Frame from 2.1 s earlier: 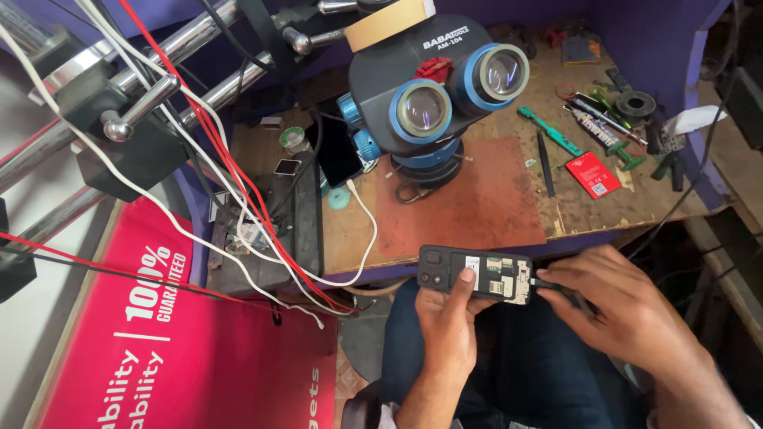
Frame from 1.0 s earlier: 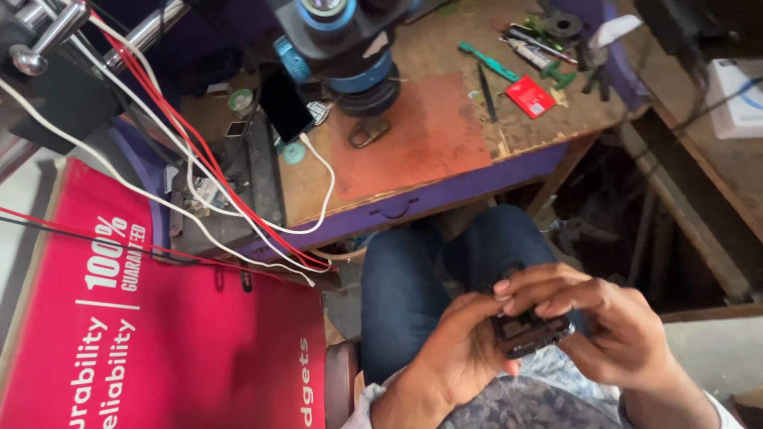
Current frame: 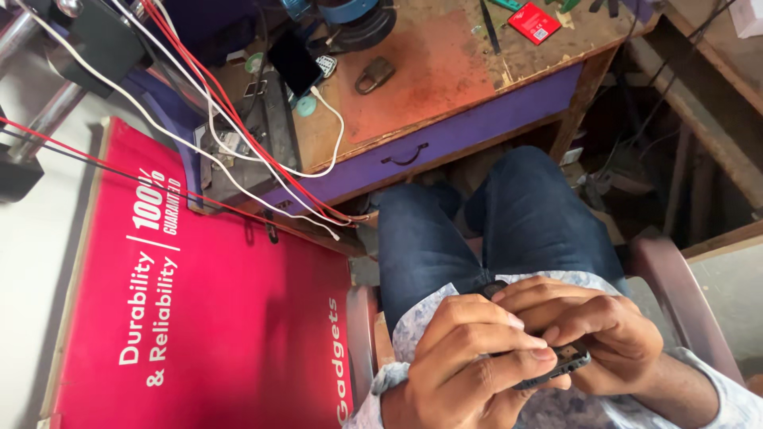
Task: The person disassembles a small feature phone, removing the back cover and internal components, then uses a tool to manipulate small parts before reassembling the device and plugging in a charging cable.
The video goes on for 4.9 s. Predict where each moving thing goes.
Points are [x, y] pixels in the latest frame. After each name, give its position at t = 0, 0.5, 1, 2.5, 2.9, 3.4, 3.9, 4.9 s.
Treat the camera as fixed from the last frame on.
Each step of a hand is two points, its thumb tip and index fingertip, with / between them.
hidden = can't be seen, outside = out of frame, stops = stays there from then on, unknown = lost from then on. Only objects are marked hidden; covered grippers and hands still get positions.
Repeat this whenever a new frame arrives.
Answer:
opened black feature phone: [556, 362] [544, 344] [546, 349] [536, 349] [495, 260] [449, 209] [420, 194] [442, 233]
black tweezers: [490, 26] [490, 26] [490, 26] [490, 26] [490, 26] [490, 26] [480, 23] [552, 165]
left hand: [569, 380]/[549, 356] [555, 361]/[534, 341] [557, 367]/[535, 345] [557, 373]/[528, 341] [506, 252]/[511, 243] [456, 199]/[464, 195] [429, 186]/[433, 184] [449, 231]/[438, 214]
right hand: [547, 379]/[557, 332] [532, 358]/[544, 313] [529, 362]/[541, 321] [528, 367]/[529, 333] [502, 273]/[511, 252] [529, 66]/[533, 62] [493, 43]/[504, 35] [546, 168]/[554, 162]

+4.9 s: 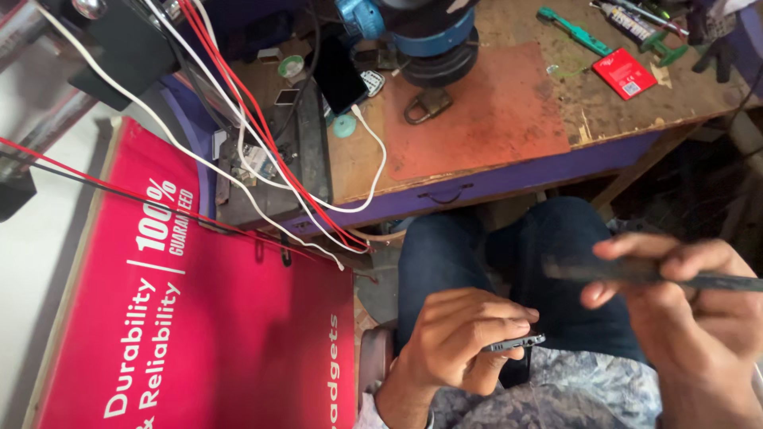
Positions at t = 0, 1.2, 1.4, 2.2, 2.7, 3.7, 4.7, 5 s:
opened black feature phone: [515, 346] [545, 365] [544, 366] [546, 368] [548, 370] [551, 372] [549, 379] [551, 378]
black tweezers: [656, 275] [683, 406] [682, 406] [676, 408] [674, 404] [677, 399] [673, 413] [674, 412]
left hand: [522, 341]/[517, 324] [568, 369]/[549, 340] [569, 371]/[552, 341] [562, 360]/[552, 342] [570, 377]/[549, 346] [571, 375]/[555, 348] [577, 386]/[558, 353] [577, 380]/[556, 354]
right hand: [653, 284]/[666, 280] [647, 388]/[650, 383] [647, 394]/[650, 390] [640, 398]/[645, 386] [641, 396]/[638, 380] [646, 382]/[638, 374] [657, 398]/[659, 385] [660, 396]/[662, 383]

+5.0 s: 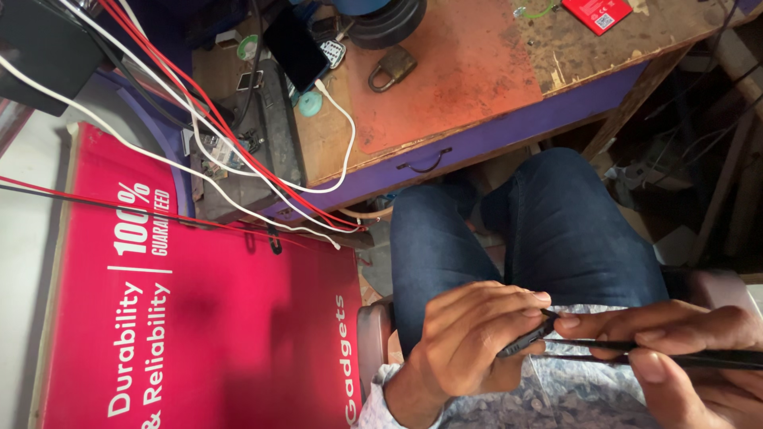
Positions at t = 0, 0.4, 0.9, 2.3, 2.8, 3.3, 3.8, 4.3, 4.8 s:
opened black feature phone: [528, 337] [529, 335] [530, 337] [525, 343] [526, 353] [471, 272] [477, 269] [479, 270] [480, 261]
black tweezers: [658, 354] [657, 351] [655, 352] [658, 352] [657, 359] [669, 180] [558, 7] outside outside
left hand: [555, 335]/[530, 312] [554, 331]/[533, 309] [553, 332]/[531, 309] [550, 342]/[529, 319] [553, 363]/[531, 327] [479, 265]/[485, 252] [482, 234]/[496, 237] [486, 236]/[497, 239] [489, 230]/[501, 234]
right hand: [644, 339]/[645, 325] [643, 339]/[640, 325] [644, 343]/[643, 326] [660, 346]/[645, 329] [668, 354]/[662, 338] [651, 176]/[640, 167] [597, 24]/[593, 19] [523, 44]/[514, 1] [622, 124]/[633, 120]

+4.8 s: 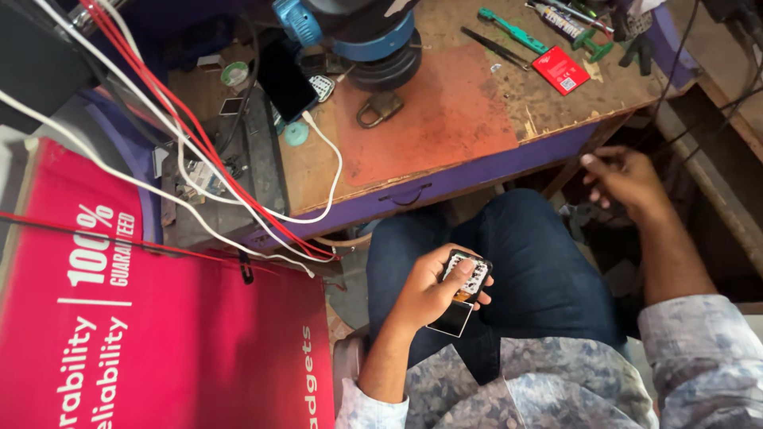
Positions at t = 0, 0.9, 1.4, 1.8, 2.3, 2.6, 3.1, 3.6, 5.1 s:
opened black feature phone: [460, 292] [499, 301] [496, 299] [499, 294] [499, 295] [488, 296] [493, 291] [496, 284] [540, 301]
black charging cable: [668, 89] [652, 150] [637, 156] [631, 158] [623, 149] [560, 119] [592, 78] [576, 84] [663, 136]
left hand: [469, 262]/[479, 266] [523, 289]/[525, 283] [516, 291]/[515, 287] [516, 284]/[509, 282] [517, 282]/[513, 279] [497, 253]/[509, 254] [509, 255]/[509, 257] [516, 255]/[508, 232] [497, 279]/[564, 269]
right hand: [585, 167]/[594, 163] [555, 261]/[552, 253] [550, 263]/[565, 273] [544, 266]/[539, 261] [542, 261]/[532, 246] [532, 248]/[509, 220] [523, 234]/[514, 236] [518, 223]/[515, 227] [609, 218]/[587, 216]

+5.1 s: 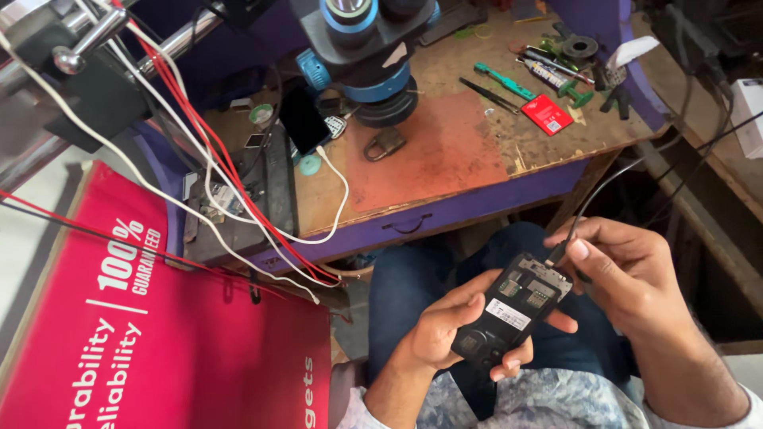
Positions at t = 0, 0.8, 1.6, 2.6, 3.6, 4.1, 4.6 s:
opened black feature phone: [513, 312] [516, 315] [512, 307] [516, 320] [526, 300] [508, 292] [508, 287]
black charging cable: [620, 173] [635, 172] [623, 161] [639, 164] [663, 183] [647, 181] [626, 177]
left hand: [473, 290]/[537, 286] [483, 295]/[539, 275] [481, 288]/[532, 263] [474, 296]/[544, 294] [517, 352]/[530, 295] [510, 321]/[533, 283] [512, 323]/[532, 275]
right hand: [580, 244]/[562, 243] [564, 266]/[569, 272] [551, 256]/[556, 263] [616, 265]/[555, 255] [587, 288]/[565, 265] [568, 293]/[559, 263] [557, 281]/[554, 263]

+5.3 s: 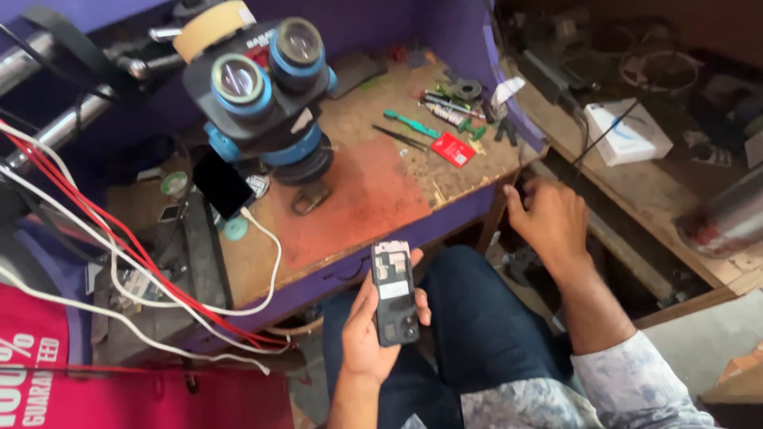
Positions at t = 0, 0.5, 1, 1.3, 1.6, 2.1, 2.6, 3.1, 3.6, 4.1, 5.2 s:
opened black feature phone: [395, 292] [383, 293] [378, 298] [387, 291] [396, 306] [408, 314] [453, 351] [431, 317] [417, 311] [429, 314] [386, 282]
red phone battery: [453, 149] [447, 141] [424, 284] [379, 303] [380, 314] [397, 315] hidden hidden hidden hidden hidden
left hand: [370, 286]/[394, 248] [350, 281]/[382, 254] [344, 297]/[377, 261] [361, 305]/[394, 265] [366, 303]/[393, 265] [378, 310]/[420, 280] [433, 393]/[436, 316] [382, 317]/[380, 271] [419, 332]/[414, 293] [432, 324]/[429, 291] [394, 290]/[384, 267]
right hand: [499, 196]/[517, 195] [456, 145]/[462, 135] [447, 286]/[456, 271] [397, 319]/[397, 307] [412, 344]/[388, 306] [413, 342]/[416, 296] [458, 359]/[449, 325] [442, 337]/[458, 326] [472, 292]/[458, 271] [433, 304]/[425, 255] [505, 215]/[504, 208]

